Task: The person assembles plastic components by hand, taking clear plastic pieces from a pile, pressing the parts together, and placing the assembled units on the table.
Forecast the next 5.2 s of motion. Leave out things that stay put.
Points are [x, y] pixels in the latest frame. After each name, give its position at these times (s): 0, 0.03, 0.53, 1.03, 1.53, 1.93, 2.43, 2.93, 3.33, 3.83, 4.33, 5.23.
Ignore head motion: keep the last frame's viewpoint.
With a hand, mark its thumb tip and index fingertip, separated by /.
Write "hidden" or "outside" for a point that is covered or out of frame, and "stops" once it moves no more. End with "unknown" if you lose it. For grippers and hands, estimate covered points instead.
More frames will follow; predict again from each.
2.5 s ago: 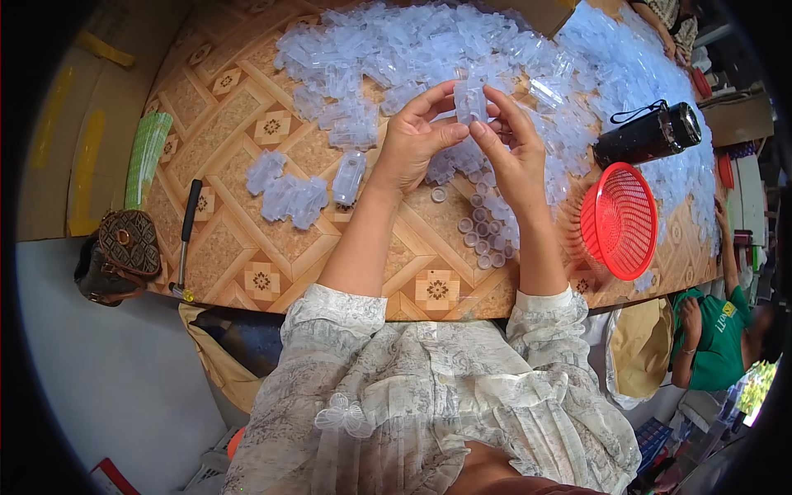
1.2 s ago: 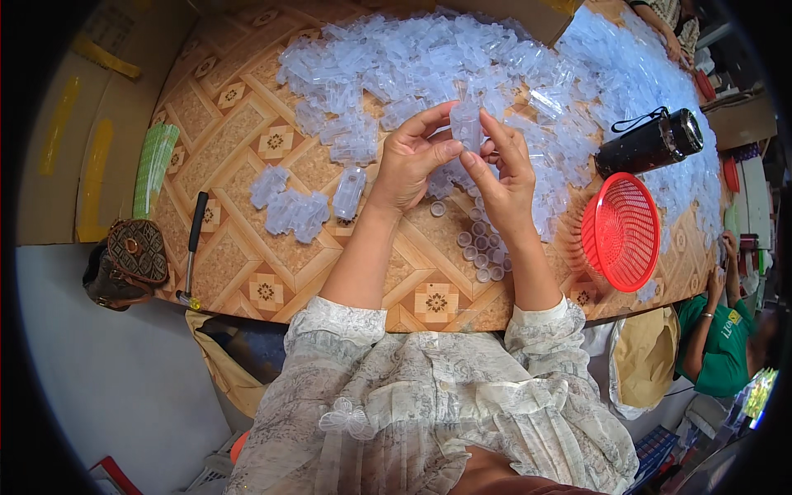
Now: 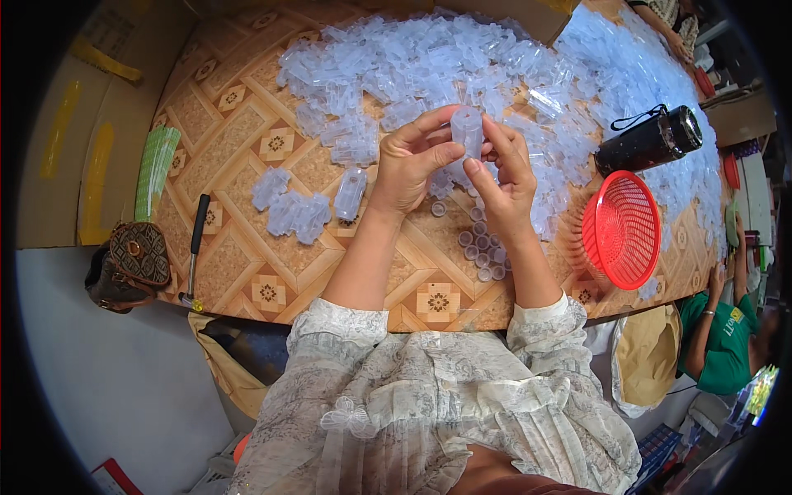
clear plastic shell unit: [467, 131] [467, 132] [470, 133] [468, 133] [471, 134] [470, 122] [460, 125] [452, 125] [456, 125] [451, 140] [476, 136] [432, 170]
clear plastic shell unit: [350, 194] [350, 194] [350, 194] [350, 194] [350, 194] [350, 194] [350, 194] [350, 194] [350, 194] [350, 194] [350, 194] [322, 174]
left hand: [460, 151]/[458, 109] [459, 151]/[458, 109] [462, 151]/[458, 110] [461, 150]/[455, 109] [468, 158]/[462, 115] [465, 139]/[451, 100] [454, 130]/[451, 102] [454, 132]/[451, 109] [460, 139]/[452, 110] [457, 139]/[454, 122] [428, 112]/[431, 101] [318, 170]/[315, 148]
right hand: [468, 164]/[484, 121] [468, 164]/[483, 121] [467, 166]/[488, 122] [466, 166]/[483, 122] [470, 167]/[485, 124] [463, 155]/[486, 113] [471, 152]/[474, 125] [458, 155]/[471, 134] [469, 151]/[470, 127] [454, 163]/[465, 136] [489, 139]/[482, 124] [443, 165]/[439, 142]

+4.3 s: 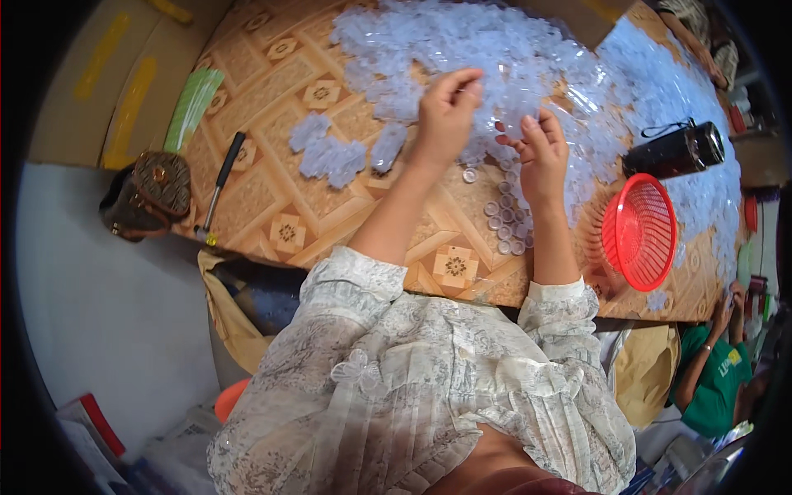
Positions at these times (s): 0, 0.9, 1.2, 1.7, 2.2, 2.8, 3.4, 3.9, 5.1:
clear plastic shell unit: [516, 114] [471, 137] [452, 135] [400, 141] hidden hidden hidden [245, 264] [541, 154]
clear plastic shell unit: [389, 146] [366, 124] [358, 123] [347, 122] hidden hidden hidden hidden hidden
bunch of clear plastic units: [328, 152] [328, 152] [328, 152] [331, 159] [333, 146] [329, 148] [288, 195] [272, 286] hidden
left hand: [475, 84]/[479, 75] [363, 120]/[362, 101] [345, 108]/[357, 108] [336, 127]/[327, 95] [357, 184]/[324, 123] [356, 178]/[316, 137] [311, 215]/[277, 197] [256, 290]/[239, 285] [464, 145]/[450, 120]
right hand: [528, 118]/[522, 105] [483, 133]/[481, 114] [467, 136]/[452, 130] [412, 135]/[402, 138] [336, 123]/[344, 121] [335, 116]/[347, 105] [287, 154]/[295, 152] [244, 257]/[250, 249] [557, 151]/[547, 145]

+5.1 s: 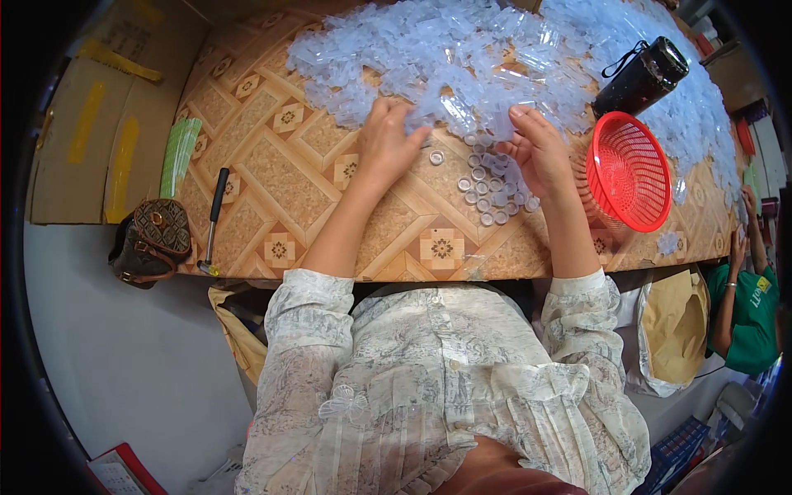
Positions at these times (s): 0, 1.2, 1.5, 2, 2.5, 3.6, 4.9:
clear plastic shell unit: [500, 119] [430, 155] [417, 166] [410, 170] [412, 177] [294, 178] [285, 177]
left hand: [427, 132]/[409, 112] [394, 191]/[383, 160] [403, 180]/[404, 136] [404, 183]/[410, 148] [403, 191]/[406, 158] [309, 185]/[288, 155] [439, 131]/[431, 90]
right hand: [514, 110]/[504, 108] [438, 163]/[439, 137] [430, 170]/[429, 144] [427, 178]/[417, 152] [427, 190]/[416, 161] [476, 212]/[471, 189] [460, 124]/[455, 130]

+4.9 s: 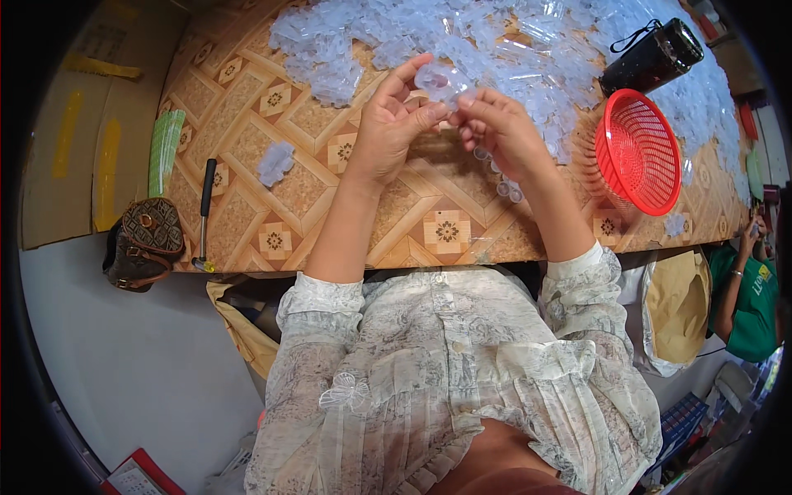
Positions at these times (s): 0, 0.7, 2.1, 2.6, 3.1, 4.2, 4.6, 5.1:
clear plastic shell unit: hidden [452, 83] [453, 74] [452, 76] [433, 95] [424, 143] stops
clear plastic shell piece: [441, 84] [408, 100] [415, 91] [420, 90] [422, 92] [377, 88] [395, 87] [403, 94]
left hand: [442, 108]/[432, 62] [381, 81]/[410, 76] [422, 110]/[403, 62] [423, 109]/[415, 65] [430, 110]/[420, 70] [391, 93]/[364, 71] [411, 99]/[386, 69] [407, 97]/[390, 73]
right hand: [464, 99]/[458, 105] [461, 107]/[473, 83] [471, 94]/[463, 70] [465, 100]/[464, 63] [444, 123]/[445, 79] [440, 148]/[438, 122] [453, 105]/[453, 77] [465, 113]/[464, 103]

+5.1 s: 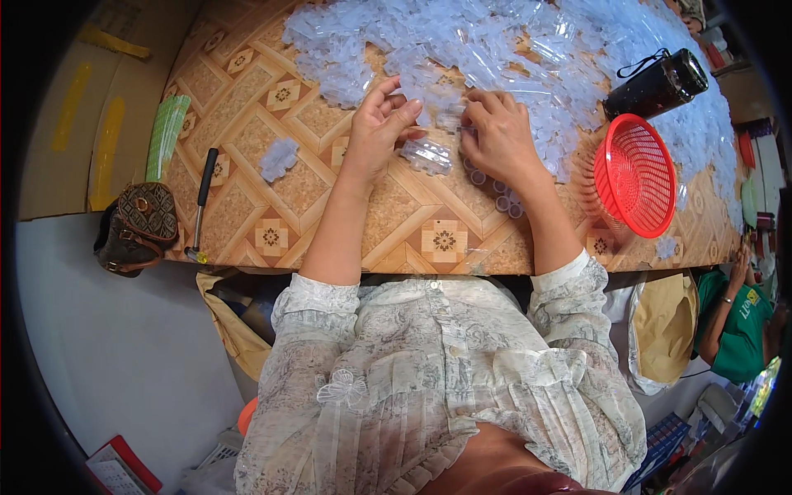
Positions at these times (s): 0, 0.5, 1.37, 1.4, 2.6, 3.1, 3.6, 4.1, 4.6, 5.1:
clear plastic shell piece: [412, 101] [411, 95] [450, 100] [450, 100] [371, 75] [329, 70] [351, 74] [355, 77] [387, 92] [388, 90]
left hand: [416, 104]/[401, 79] [402, 92]/[408, 75] [449, 120]/[436, 82] [449, 120]/[436, 81] [377, 91]/[366, 68] [328, 84]/[324, 65] [336, 79]/[347, 59] [337, 78]/[351, 70] [375, 88]/[381, 81] [376, 88]/[380, 77]
right hand: [470, 125]/[471, 115] [488, 109]/[493, 92] [461, 109]/[461, 79] [458, 111]/[460, 78] [477, 117]/[475, 79] [478, 122]/[475, 104] [388, 104]/[385, 95] [445, 63]/[451, 58] [478, 103]/[469, 80] [436, 165]/[431, 138]

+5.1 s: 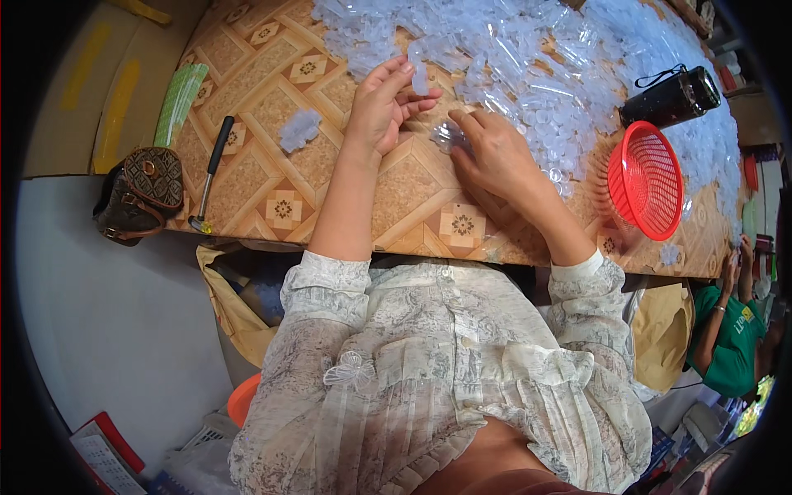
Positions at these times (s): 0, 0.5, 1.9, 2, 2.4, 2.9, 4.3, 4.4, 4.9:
clear plastic shell piece: [418, 72] [411, 69] [466, 78] [470, 78] stops
left hand: [408, 67]/[410, 59] [399, 67]/[403, 58] [464, 95]/[455, 57] [464, 95]/[454, 57] [463, 98]/[454, 56] [465, 106]/[459, 58] [466, 112]/[460, 59] stops
right hand: [458, 149]/[456, 122] [539, 93]/[536, 68] [477, 96]/[485, 65] [480, 97]/[490, 62] [473, 105]/[483, 65] [473, 110]/[481, 68] [482, 111]/[488, 73] stops

